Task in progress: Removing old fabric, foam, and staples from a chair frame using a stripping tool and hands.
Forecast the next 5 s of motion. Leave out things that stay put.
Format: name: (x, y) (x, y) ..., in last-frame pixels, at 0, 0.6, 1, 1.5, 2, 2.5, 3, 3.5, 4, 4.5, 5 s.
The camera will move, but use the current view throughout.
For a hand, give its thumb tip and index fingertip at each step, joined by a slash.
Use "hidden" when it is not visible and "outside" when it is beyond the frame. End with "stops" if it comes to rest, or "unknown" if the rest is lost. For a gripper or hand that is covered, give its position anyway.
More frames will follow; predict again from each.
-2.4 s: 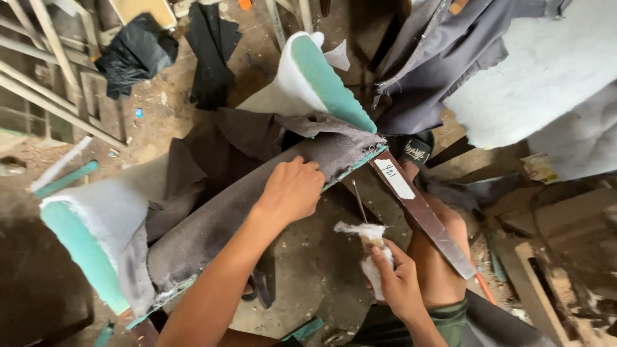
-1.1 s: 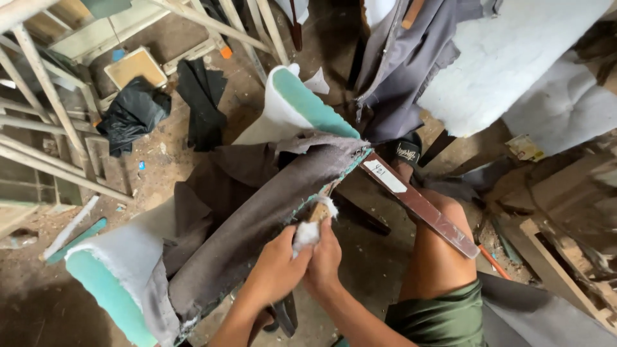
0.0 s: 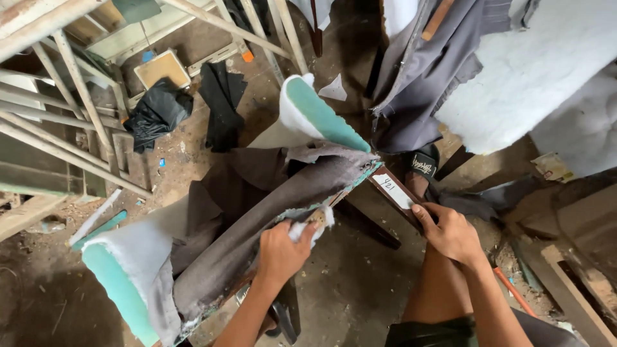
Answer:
stripping tool with white-wrapped handle: (314, 222) (314, 225) (327, 219) (331, 226) (333, 225) (330, 227) (322, 186) (318, 192) (316, 192) (333, 186) (359, 131)
left hand: (313, 226)/(294, 232) (310, 227)/(292, 249) (326, 224)/(312, 247) (344, 229)/(327, 251) (350, 226)/(335, 247) (351, 228)/(338, 250) (332, 198)/(297, 196) (333, 202)/(299, 206) (314, 199)/(294, 187) (307, 209)/(315, 210) (362, 96)/(355, 112)

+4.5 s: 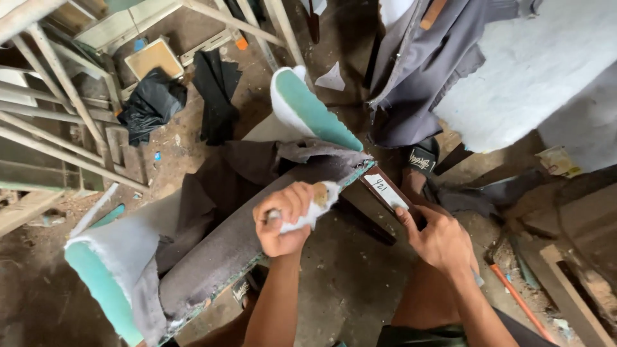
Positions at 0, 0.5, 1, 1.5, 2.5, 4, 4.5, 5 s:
stripping tool with white-wrapped handle: (314, 198) (343, 138) (303, 214) (309, 211) (337, 215) (326, 222) (328, 220) (320, 215)
left hand: (285, 222)/(295, 222) (344, 100)/(339, 116) (300, 225)/(289, 224) (299, 215)/(290, 223) (278, 197)/(257, 196) (318, 250)/(324, 242) (321, 247)/(316, 237) (317, 234)/(315, 227)
right hand: (398, 207)/(411, 212) (399, 211)/(409, 214) (397, 213)/(410, 222) (398, 210)/(411, 219) (332, 211)/(325, 228) (339, 216)/(324, 233) (382, 232)/(369, 239) (443, 200)/(438, 204)

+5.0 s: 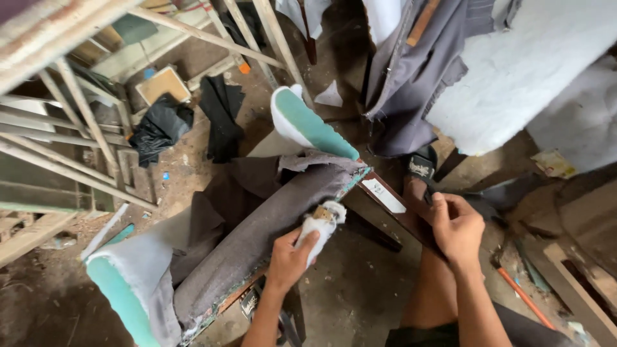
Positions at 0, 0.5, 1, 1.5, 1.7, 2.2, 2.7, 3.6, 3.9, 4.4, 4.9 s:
stripping tool with white-wrapped handle: (322, 217) (304, 198) (313, 187) (360, 155) (367, 126) (327, 220) (327, 214) (312, 202) (351, 207) (380, 249) (367, 235)
wooden chair with grey fabric and foam: (255, 236) (255, 228) (253, 230) (256, 223) (261, 226) (259, 234) (258, 232) (250, 241) (251, 239) (249, 231) (247, 227)
left hand: (319, 234)/(318, 230) (296, 211)/(289, 213) (282, 193)/(284, 218) (418, 111)/(405, 130) (379, 68)/(383, 87) (326, 229)/(312, 227) (332, 226)/(322, 229) (262, 181)/(278, 186) (353, 212)/(369, 228) (329, 188)/(342, 177) (334, 173)/(334, 173)
right hand: (435, 196)/(432, 202) (397, 196)/(404, 202) (389, 202)/(404, 211) (390, 205)/(407, 210) (390, 207)/(405, 212) (393, 207)/(412, 225) (391, 202)/(406, 218) (390, 204)/(407, 215) (396, 215)/(356, 221) (379, 255)/(378, 251) (371, 238)/(369, 230)

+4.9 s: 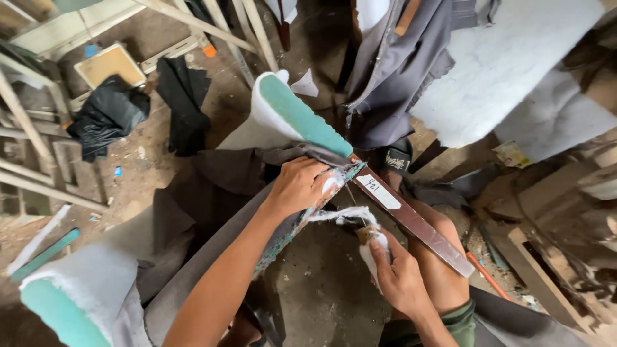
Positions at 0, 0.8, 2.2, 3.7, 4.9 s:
stripping tool with white-wrapped handle: (367, 237) (376, 232) (369, 222) (364, 233) (377, 220)
wooden chair with grey fabric and foam: (236, 236) (225, 240) (219, 236) (219, 217) (221, 219)
left hand: (329, 172)/(328, 171) (328, 170)/(325, 170) (319, 169)/(292, 193) (333, 174)/(334, 171) (329, 162)/(305, 179)
right hand: (374, 241)/(367, 231) (376, 239)/(383, 216) (370, 234)/(371, 210) (376, 229)/(358, 235) (375, 239)/(384, 206)

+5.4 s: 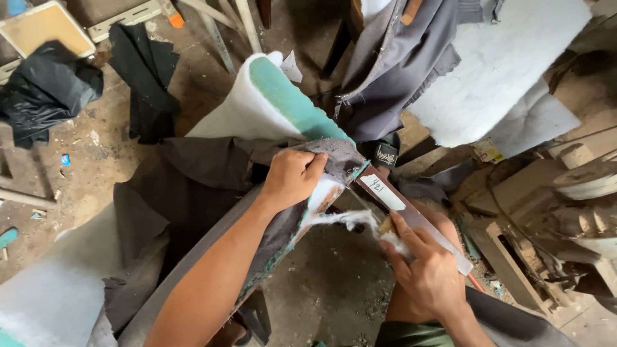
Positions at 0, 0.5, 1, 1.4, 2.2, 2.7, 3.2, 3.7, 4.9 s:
stripping tool with white-wrapped handle: (388, 228) (390, 228) (386, 230) (361, 215) (371, 233) (371, 232) (368, 240) (387, 229) (354, 238)
left hand: (325, 156)/(299, 178) (326, 156)/(300, 179) (328, 156)/(303, 178) (331, 164)/(300, 178) (337, 178)/(302, 179) (326, 167)/(318, 170) (334, 177)/(308, 183) (334, 175)/(308, 182) (336, 171)/(300, 177)
right hand: (387, 246)/(397, 211) (387, 247)/(395, 212) (389, 248)/(395, 213) (358, 226)/(372, 196) (367, 249)/(387, 219) (367, 244)/(384, 217) (372, 240)/(365, 234) (390, 235)/(392, 233) (365, 227)/(344, 246)

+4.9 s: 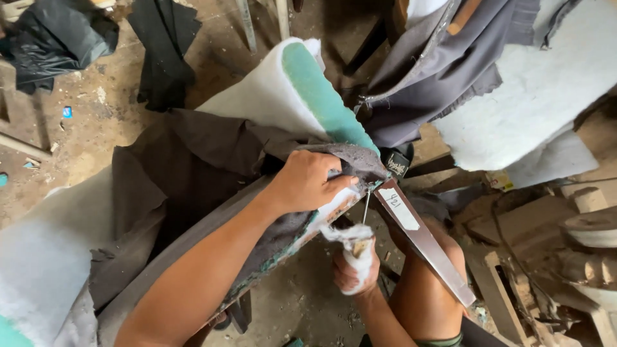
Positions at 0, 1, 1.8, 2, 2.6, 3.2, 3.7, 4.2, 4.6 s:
stripping tool with white-wrapped handle: (359, 250) (396, 266) (390, 243) (391, 245) (373, 245) (388, 252) (391, 253) (399, 251) (385, 255)
left hand: (356, 179)/(317, 179) (350, 174)/(314, 179) (360, 177)/(328, 183) (358, 179)/(322, 180) (352, 170)/(315, 181) (353, 168)/(314, 177) (352, 170)/(314, 179) (355, 173)/(322, 182) (370, 228)/(363, 227)
right hand: (372, 240)/(347, 256) (402, 276)/(407, 251) (391, 260)/(397, 229) (389, 260)/(392, 233) (375, 243)/(363, 245) (393, 249)/(385, 258) (393, 250)/(384, 260) (402, 241)/(395, 258) (375, 254)/(377, 247)

